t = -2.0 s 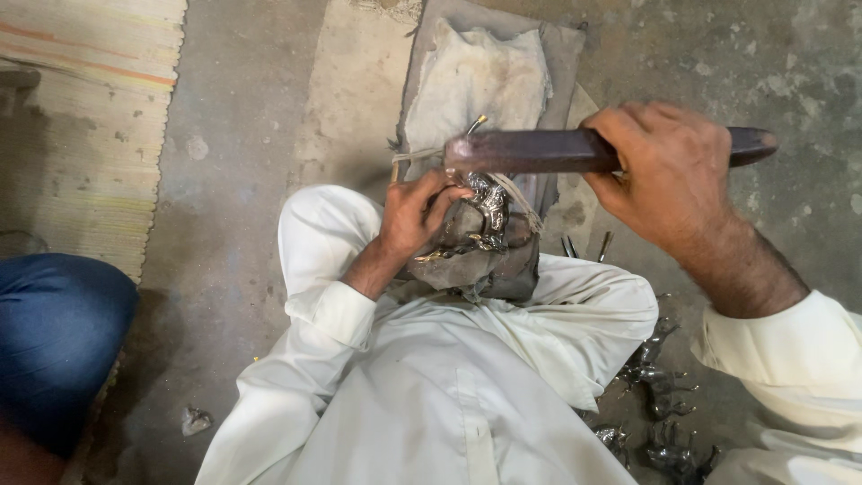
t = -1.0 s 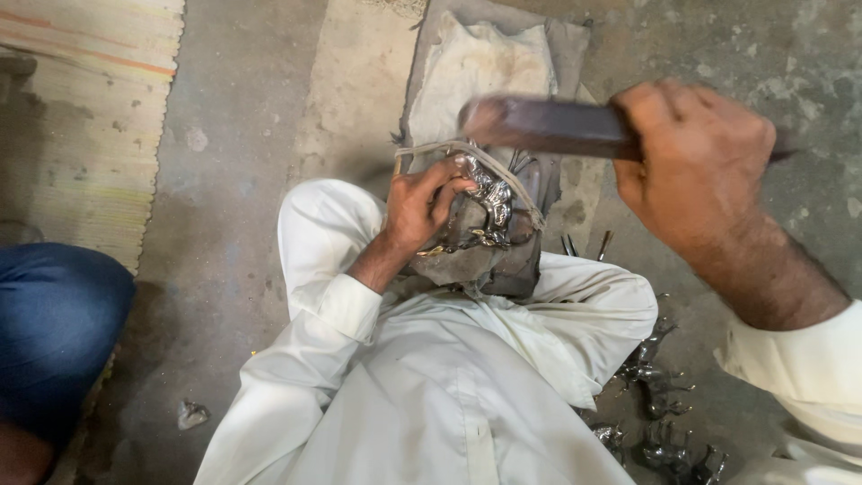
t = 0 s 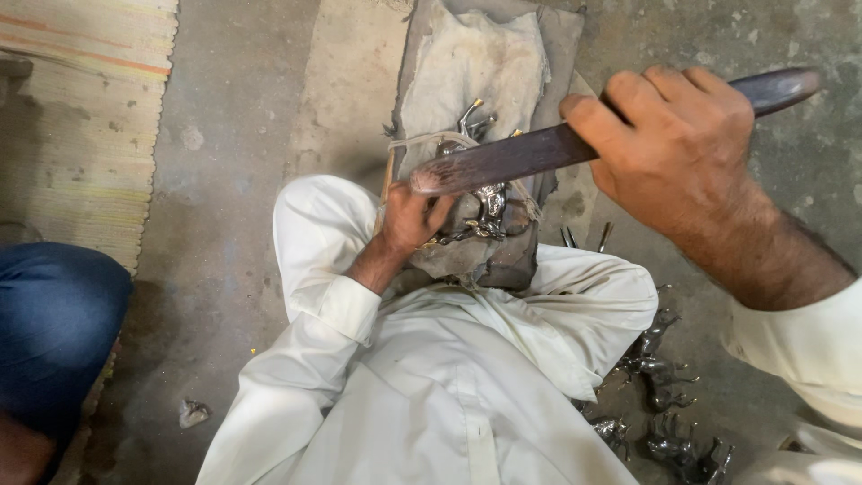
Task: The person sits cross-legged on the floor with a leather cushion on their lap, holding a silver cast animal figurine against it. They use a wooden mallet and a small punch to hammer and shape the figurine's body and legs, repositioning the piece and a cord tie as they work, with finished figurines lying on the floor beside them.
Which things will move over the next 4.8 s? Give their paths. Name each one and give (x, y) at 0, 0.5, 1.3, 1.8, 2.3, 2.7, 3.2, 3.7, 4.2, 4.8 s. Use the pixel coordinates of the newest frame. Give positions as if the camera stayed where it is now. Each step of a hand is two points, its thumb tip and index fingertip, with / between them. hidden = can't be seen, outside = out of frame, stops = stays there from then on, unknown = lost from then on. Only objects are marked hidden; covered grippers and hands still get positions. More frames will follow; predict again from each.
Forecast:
dark wooden mallet stick: (614, 133) (657, 130) (596, 171) (553, 258) (553, 242) (580, 184) (596, 156) (601, 175) (606, 194) (595, 196)
small brown-handled punch: hidden hidden (395, 179) (432, 131) (502, 137) (502, 139) (501, 144) (502, 147) (492, 157) (504, 167)
left hand: (463, 180)/(464, 160) (468, 176)/(466, 149) (442, 168)/(433, 152) (448, 167)/(449, 136) (488, 170)/(493, 137) (487, 169)/(493, 137) (486, 175)/(489, 144) (483, 178)/(488, 149) (480, 182)/(486, 153) (481, 193)/(489, 165)
right hand: (586, 128)/(579, 115) (594, 132)/(594, 130) (580, 183)/(593, 148) (536, 255)/(529, 244) (530, 251)/(528, 230) (551, 201)/(563, 189) (586, 179)/(598, 151) (583, 180)/(602, 164) (590, 206)/(597, 177) (581, 200)/(597, 189)

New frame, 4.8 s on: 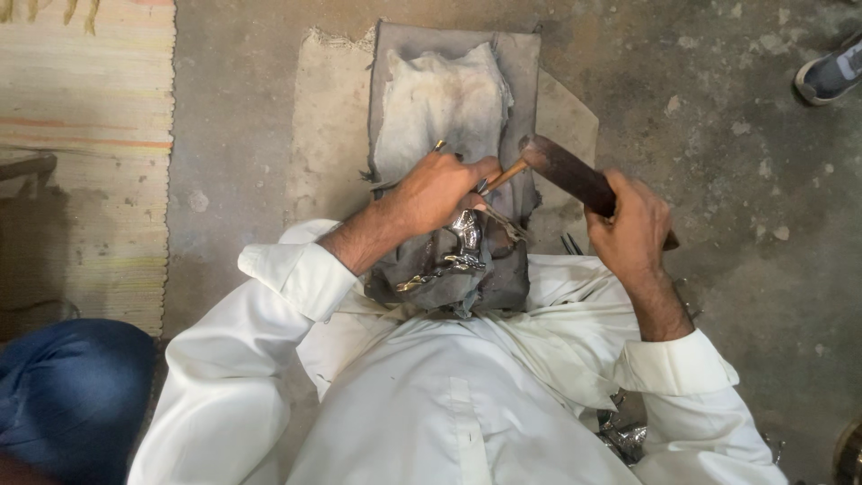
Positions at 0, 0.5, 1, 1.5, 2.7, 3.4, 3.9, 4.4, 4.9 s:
dark wooden mallet stick: (599, 193) (623, 173) (603, 201) (587, 212) (630, 206) (625, 232) (556, 271) (584, 270) (581, 268)
small brown-handled punch: (502, 178) (504, 179) (508, 180) (501, 188) (508, 198) (505, 204) (504, 219) stops
left hand: (484, 207)/(487, 178) (484, 206)/(489, 178) (484, 209)/(490, 181) (478, 213)/(489, 189) (484, 218)/(504, 184) (481, 224)/(503, 188) (472, 225)/(487, 211) (471, 217)/(490, 209) (473, 218)/(494, 210)
right hand: (586, 199)/(601, 186) (588, 198)/(606, 187) (590, 211)/(604, 195) (575, 235)/(592, 221) (588, 226)/(611, 212) (594, 241)/(609, 215) (532, 286)/(546, 270) (558, 280)/(588, 254) (568, 281)/(597, 263)

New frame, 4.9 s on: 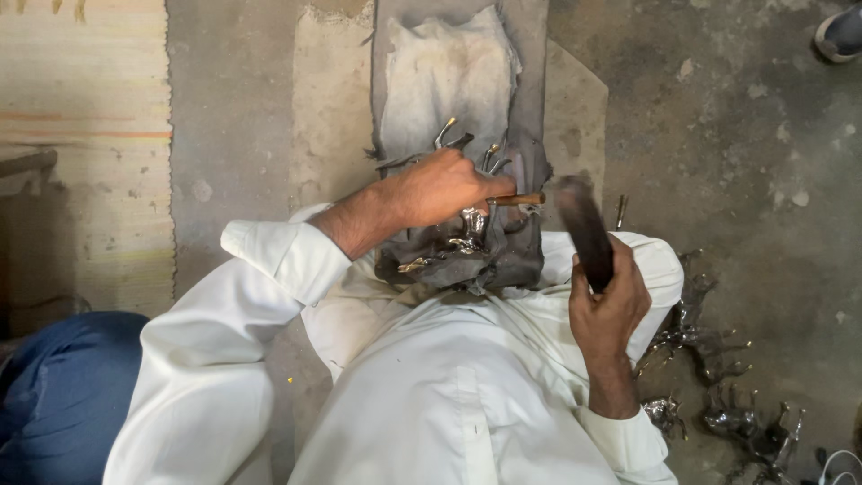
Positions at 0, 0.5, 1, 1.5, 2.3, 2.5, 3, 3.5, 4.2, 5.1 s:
dark wooden mallet stick: (590, 245) (615, 249) (652, 255) (563, 261) (562, 227) (561, 184) (580, 85) (598, 97) (609, 98) (601, 121)
small brown-handled punch: (515, 199) (514, 201) (512, 203) (438, 117) (454, 138) (453, 138) (454, 143) (462, 147) (466, 147) (483, 143)
left hand: (478, 199)/(499, 190) (481, 206)/(498, 191) (474, 205)/(497, 191) (448, 161)/(447, 130) (459, 177)/(455, 146) (462, 176)/(451, 144) (464, 178)/(453, 147) (471, 179)/(460, 149) (472, 183)/(462, 154) (480, 184)/(478, 153)
right hand: (576, 260)/(606, 239) (584, 255)/(614, 239) (594, 251)/(622, 235) (539, 275)/(550, 262) (541, 245)/(545, 225) (539, 210)/(544, 184) (573, 111)/(557, 77) (578, 110)/(573, 84) (593, 115)/(581, 85) (588, 148)/(594, 115)

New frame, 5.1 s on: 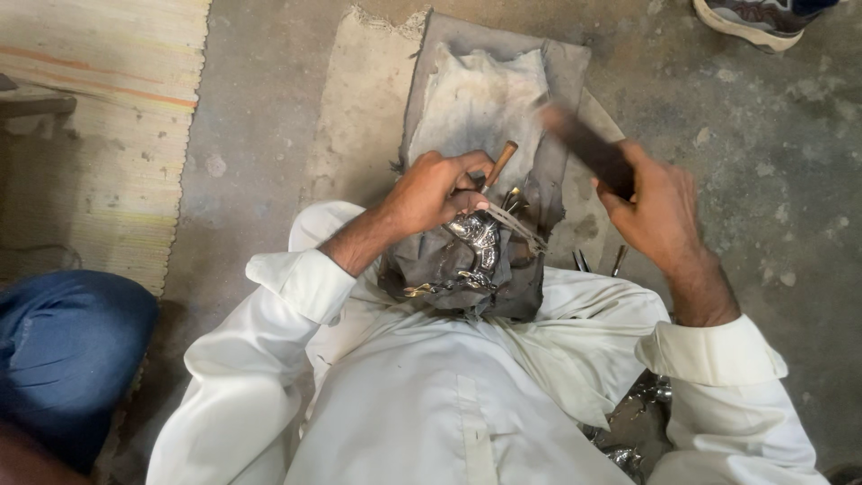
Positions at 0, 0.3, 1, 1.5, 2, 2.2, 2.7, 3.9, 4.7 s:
dark wooden mallet stick: (614, 167) (626, 167) (616, 167) (620, 199) (612, 205) (638, 191) (618, 222) (612, 241) (602, 256)
small brown-handled punch: (498, 167) (499, 168) (503, 172) (494, 161) (516, 187) (516, 189) (514, 194) (509, 184) (523, 213)
left hand: (488, 206)/(491, 175) (487, 207)/(489, 178) (488, 211)/(492, 182) (486, 200)/(491, 176) (492, 220)/(505, 196) (494, 222)/(505, 197) (491, 228)/(502, 203) (494, 216)/(508, 192) (491, 237)/(506, 219)
right hand: (598, 190)/(609, 160) (607, 181)/(619, 154) (608, 198)/(613, 169) (603, 216)/(611, 192) (599, 226)/(613, 201) (618, 225)/(628, 197) (602, 227)/(620, 214) (594, 256)/(609, 238) (592, 263)/(613, 248)

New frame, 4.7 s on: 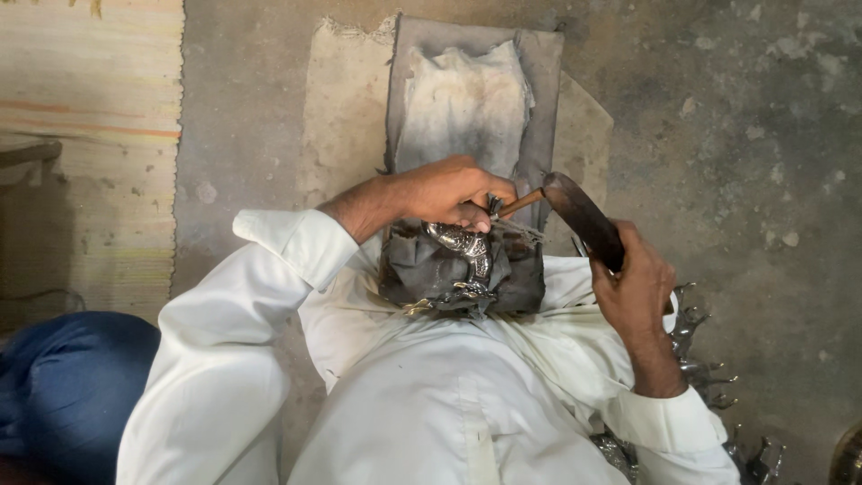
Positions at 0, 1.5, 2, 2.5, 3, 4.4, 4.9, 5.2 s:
dark wooden mallet stick: (602, 238) (574, 263) (604, 254) (605, 255) (586, 260) (579, 281) (591, 283) (618, 287)
small brown-handled punch: (519, 205) (514, 213) (514, 216) (513, 218) (505, 189) (521, 238) stops
left hand: (490, 232)/(503, 213) (484, 239)/(504, 221) (481, 244)/(501, 224) (481, 245)/(499, 227) (488, 221)/(497, 197) (484, 254)/(508, 241) stops
right hand: (593, 247)/(612, 229) (555, 280)/(576, 262) (589, 272)/(609, 246) (593, 268)/(615, 241) (576, 273)/(589, 248) (571, 297)/(593, 280) (580, 298)/(605, 281) (577, 298)/(602, 282)

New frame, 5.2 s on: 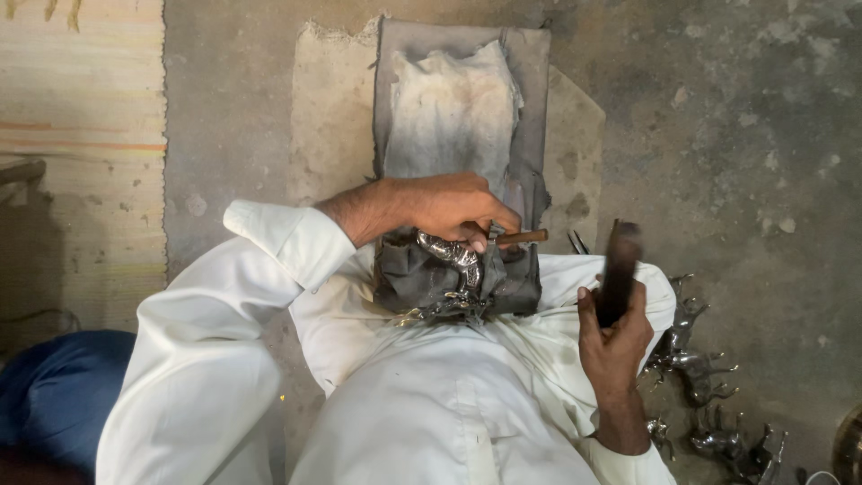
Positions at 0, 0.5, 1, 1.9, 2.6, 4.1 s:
dark wooden mallet stick: (617, 279) (641, 281) (565, 277) (573, 159) (594, 147) (594, 174)
small brown-handled punch: (519, 238) (519, 233) (463, 189) (453, 199) (456, 202) (468, 205)
left hand: (481, 256)/(509, 240) (483, 254)/(507, 237) (468, 219)/(460, 189) (457, 218)/(443, 193) (461, 221)/(448, 196) (463, 232)/(458, 209)
right hand: (577, 292)/(601, 275) (585, 285)/(603, 269) (544, 294)/(553, 276) (559, 171)/(555, 145) (576, 167)/(572, 143) (588, 185)/(590, 166)

